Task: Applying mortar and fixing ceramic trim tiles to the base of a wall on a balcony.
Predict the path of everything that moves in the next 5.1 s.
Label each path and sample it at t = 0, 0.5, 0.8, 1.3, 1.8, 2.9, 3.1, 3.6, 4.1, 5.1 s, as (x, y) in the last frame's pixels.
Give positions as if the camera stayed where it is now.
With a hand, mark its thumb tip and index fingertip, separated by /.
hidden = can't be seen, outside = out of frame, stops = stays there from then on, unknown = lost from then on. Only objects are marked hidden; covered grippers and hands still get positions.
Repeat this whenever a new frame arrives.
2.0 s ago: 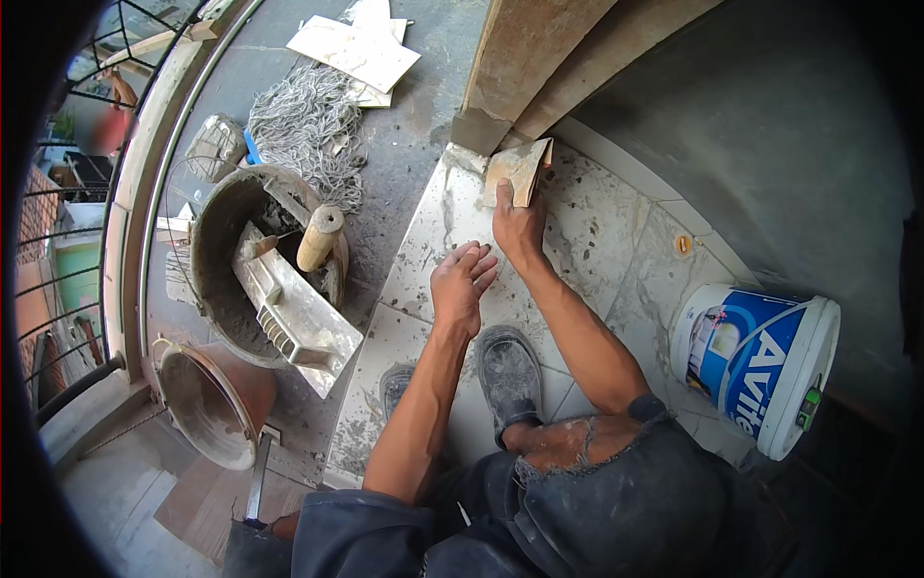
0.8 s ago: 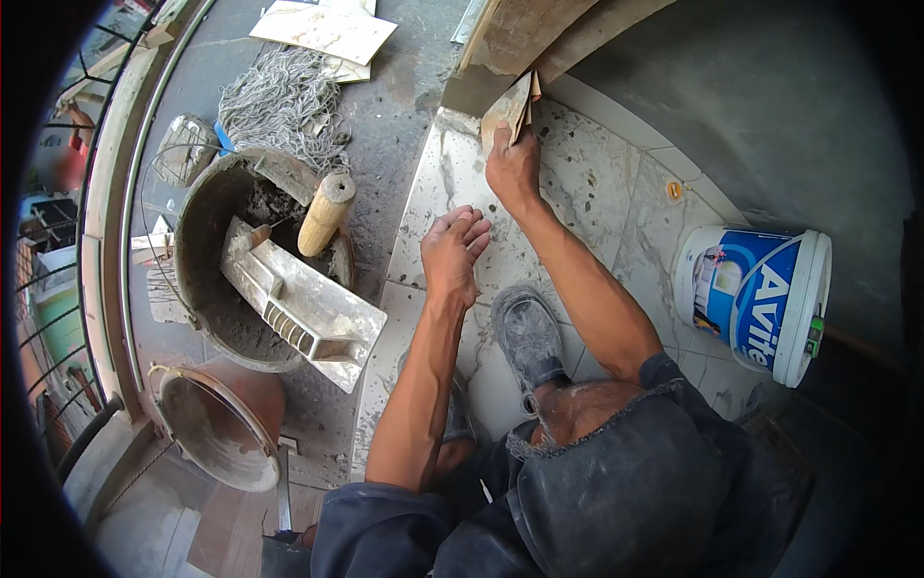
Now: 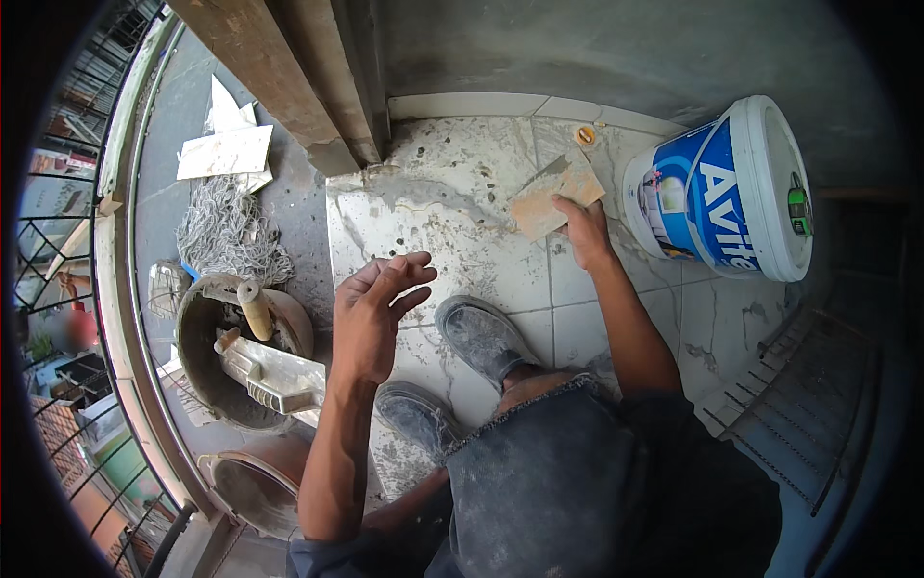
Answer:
folded brown paper piece: (557, 195) (549, 215) stops
white plastering float: (274, 376) (274, 376) (274, 376) (264, 371) (257, 380) (573, 175) (445, 153) (418, 151) (405, 137) (404, 114)
left hand: (394, 258)/(411, 263) (134, 398)/(142, 396) (218, 470)/(228, 457) (292, 410)/(271, 393) (273, 460)/(272, 456) (177, 404)/(178, 396) (229, 370)/(231, 361) (317, 364)/(314, 361) (340, 379)/(338, 370) (364, 391)/(362, 379)
right hand: (555, 193)/(557, 183) (479, 186)/(482, 182) (278, 418)/(265, 386) (288, 382)/(267, 365) (258, 362)/(243, 351) (527, 222)/(518, 191) (430, 193)/(420, 181) (394, 185)/(393, 173) (387, 175)/(384, 164) (378, 149)/(376, 132)

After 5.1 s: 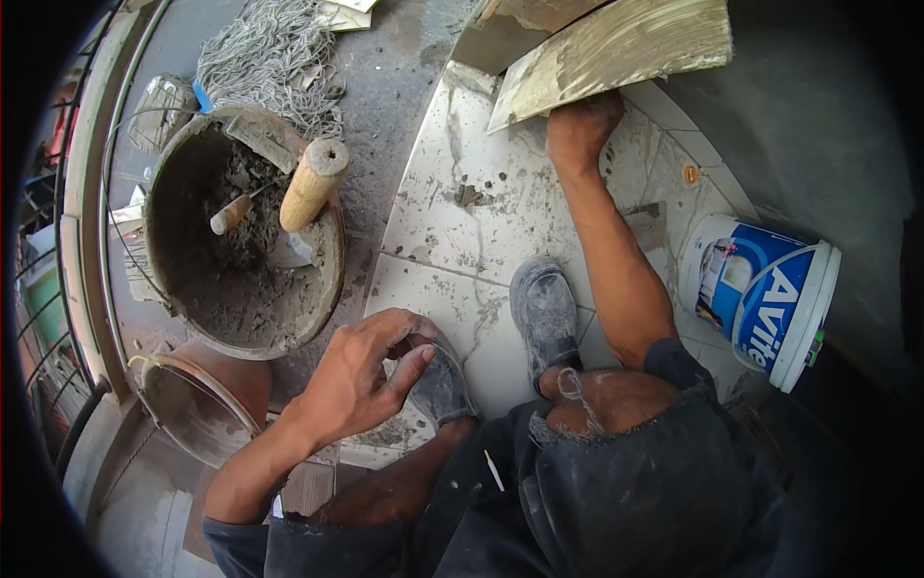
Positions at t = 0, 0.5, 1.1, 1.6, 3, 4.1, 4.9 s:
white plastering float: (609, 61) (609, 71) (586, 63) (575, 59) (616, 212) (603, 73) (586, 98)
left hand: (429, 354)/(427, 335) (432, 358)/(427, 340) (424, 357)/(424, 342) (424, 358)/(421, 344) (458, 384)/(454, 369) (464, 383)/(460, 367) (453, 382)/(448, 367)
right hand: (561, 72)/(569, 54) (554, 82)/(566, 73) (539, 84)/(548, 75) (534, 80)/(545, 65) (626, 283)/(617, 252) (592, 131)/(613, 119) (589, 149)/(608, 139)

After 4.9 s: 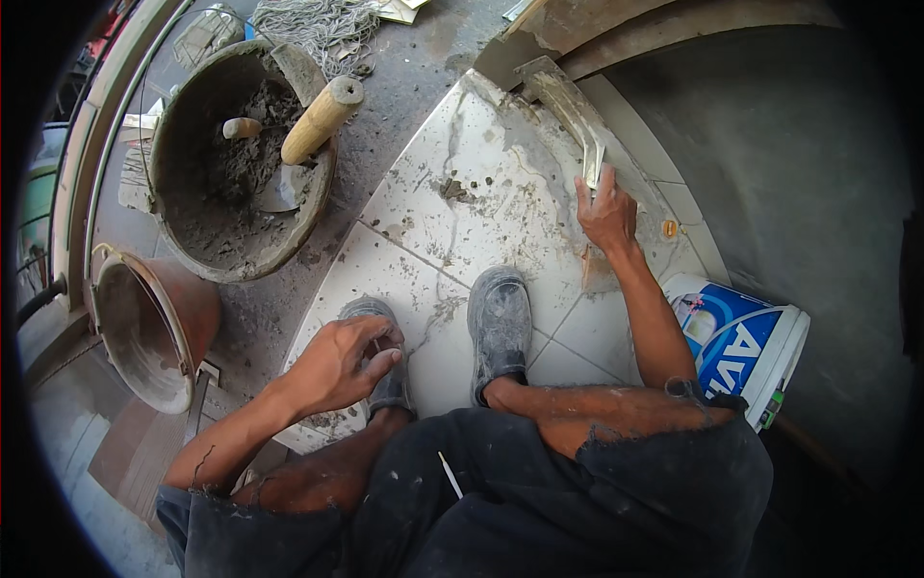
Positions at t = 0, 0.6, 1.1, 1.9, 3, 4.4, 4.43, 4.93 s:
white plastering float: (585, 130) (561, 121) (550, 115) (638, 88) (206, 467) (189, 446) (187, 444) (60, 375)
pink-handled paintbrush: hidden hidden hidden hidden hidden (136, 325) (130, 322) (737, 162)
left hand: (395, 357)/(394, 342) (403, 364)/(402, 347) (404, 361)/(403, 347) (409, 363)/(410, 339) (197, 490)/(192, 458) (179, 457)/(179, 427) (176, 454)/(176, 424) (201, 345)/(235, 317)
right hand: (577, 177)/(596, 172) (559, 167)/(579, 160) (556, 165)/(576, 161) (604, 179)/(641, 162) (195, 314)/(200, 305) (135, 336)/(147, 328) (131, 337)/(144, 329) (787, 192)/(780, 190)

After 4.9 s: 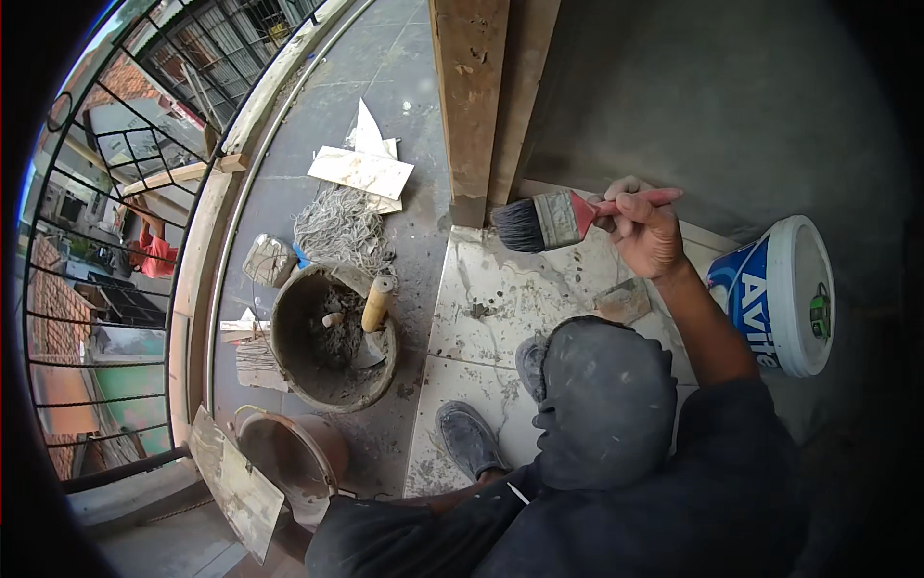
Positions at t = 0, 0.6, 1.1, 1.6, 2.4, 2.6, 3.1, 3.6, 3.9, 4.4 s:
white plastering float: (235, 483) (202, 429) (208, 477) (208, 481) (216, 498) (222, 507) (240, 517) (242, 516) (239, 523) (250, 505)
pink-handled paintbrush: (575, 215) (533, 267) (508, 248) (504, 246) (511, 228) (529, 244) (512, 241) (507, 236) (503, 221) (515, 264)
left hand: (346, 455)/(365, 434) (447, 480)/(478, 477) (453, 523)/(478, 529) (453, 535)/(472, 542) (476, 543)/(489, 546) (486, 541)/(498, 543) (501, 535)/(511, 533) (502, 525)/(509, 522) (503, 522)/(508, 517) (515, 511)/(518, 506)
right hand: (623, 197)/(618, 200) (540, 266)/(536, 266) (508, 247)/(507, 247) (503, 245)/(504, 243) (507, 229)/(508, 222) (526, 242)/(528, 235) (510, 242)/(510, 241) (505, 235)/(505, 236) (502, 219)/(504, 218) (510, 264)/(507, 257)

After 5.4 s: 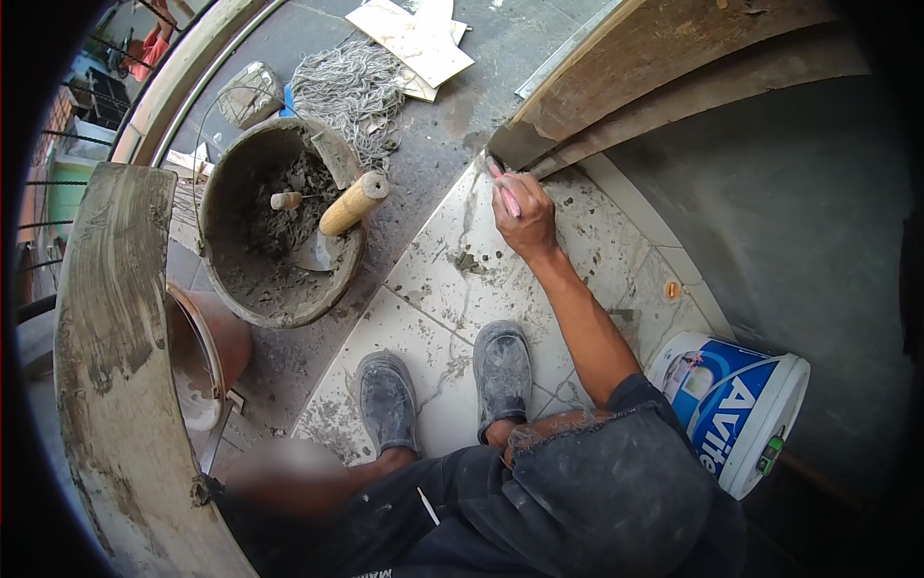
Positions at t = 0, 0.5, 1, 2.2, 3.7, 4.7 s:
white plastering float: (127, 383) (124, 378) (127, 373) (131, 372) (142, 365) hidden
pink-handled paintbrush: (501, 185) (516, 194) (545, 210) (536, 203) (585, 185) (140, 351)
right hand: (498, 190)/(498, 180) (518, 202)/(519, 195) (541, 212)/(544, 208) (533, 212)/(535, 204) (581, 184)/(586, 176) (132, 364)/(146, 351)

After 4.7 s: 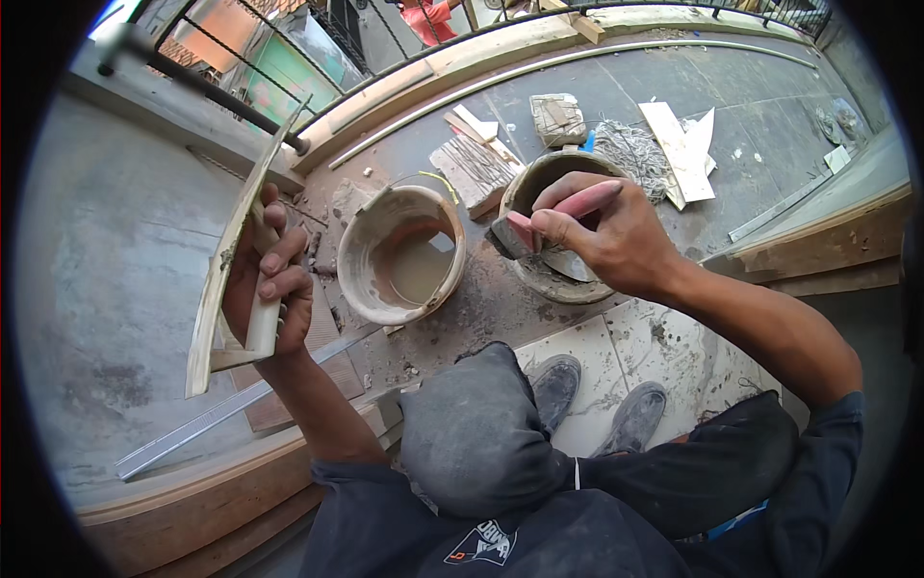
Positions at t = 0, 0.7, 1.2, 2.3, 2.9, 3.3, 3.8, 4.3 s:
white plastering float: (235, 253) (342, 220) (511, 174) (540, 214) stops
left hand: (233, 231)/(274, 183) (333, 198)/(364, 171) (501, 189)/(500, 168) (530, 421)/(537, 417) (496, 477)/(473, 429) (565, 409)/(502, 361) (574, 431)/(503, 377) (600, 489)/(535, 402)
right hand: (541, 221)/(543, 223) (569, 337)/(572, 333) (764, 387)/(762, 382) (701, 391)/(696, 390) (789, 414)/(788, 395) (784, 380)/(789, 376) (786, 384)/(789, 382) (795, 426)/(793, 414)

